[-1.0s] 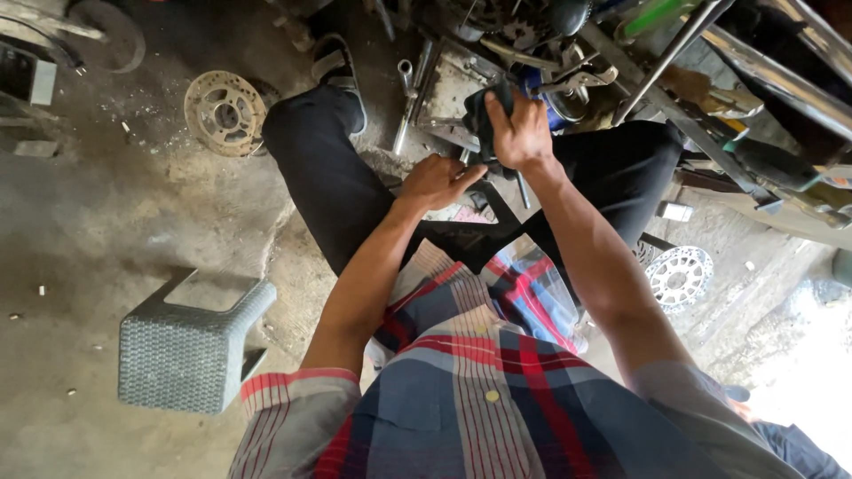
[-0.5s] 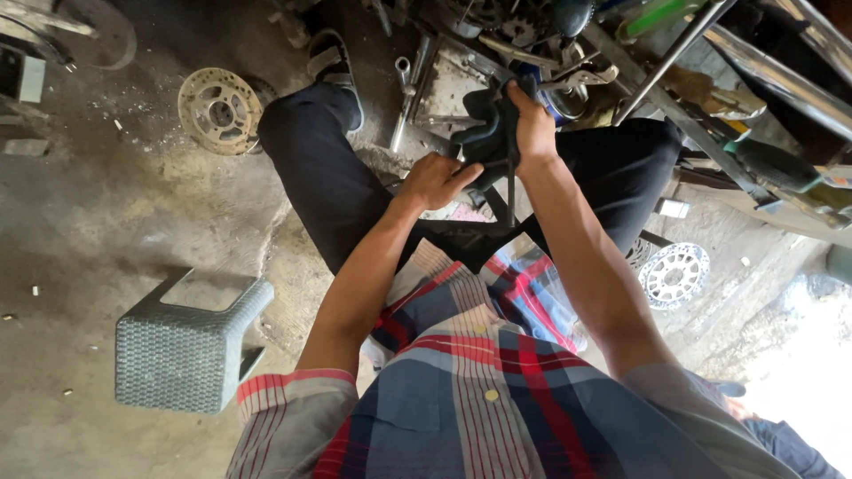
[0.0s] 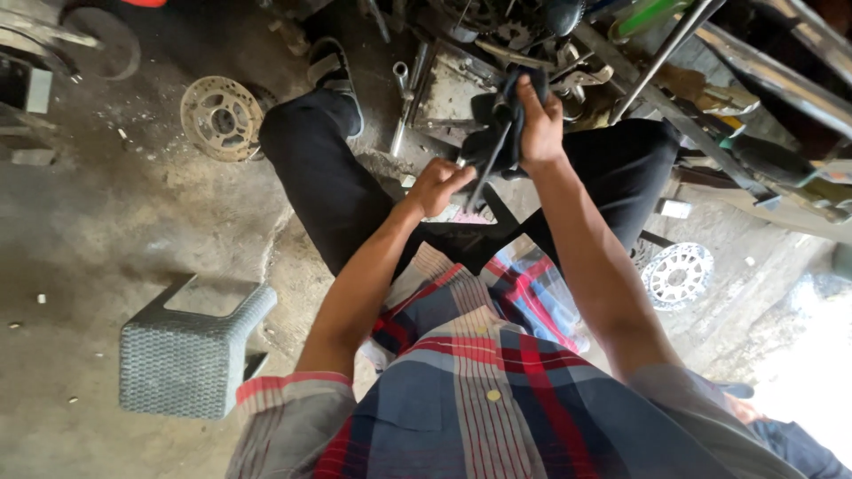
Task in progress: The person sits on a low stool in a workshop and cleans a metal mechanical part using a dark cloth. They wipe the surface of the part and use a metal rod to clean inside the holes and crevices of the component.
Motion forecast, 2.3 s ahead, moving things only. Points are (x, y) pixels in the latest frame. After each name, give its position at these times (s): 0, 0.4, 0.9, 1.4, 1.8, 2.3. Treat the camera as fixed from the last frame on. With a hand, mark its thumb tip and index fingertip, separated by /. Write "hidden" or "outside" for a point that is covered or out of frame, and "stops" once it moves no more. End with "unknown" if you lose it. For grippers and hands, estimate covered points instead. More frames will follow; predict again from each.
dark cloth: (495, 130) (514, 119) (516, 137) (508, 191) stops
metal rod tool: (489, 164) (488, 171) (512, 192) (482, 106) (504, 117) (478, 112)
left hand: (474, 172)/(450, 194) (460, 163)/(446, 189) (478, 166)/(455, 182) (459, 143)/(443, 162) (476, 158)/(464, 170) (444, 122)/(435, 156)
right hand: (518, 80)/(508, 97) (528, 87)/(524, 109) (565, 101)/(534, 109) (529, 155)/(509, 160) (532, 136)/(501, 147) (524, 158)/(517, 155)

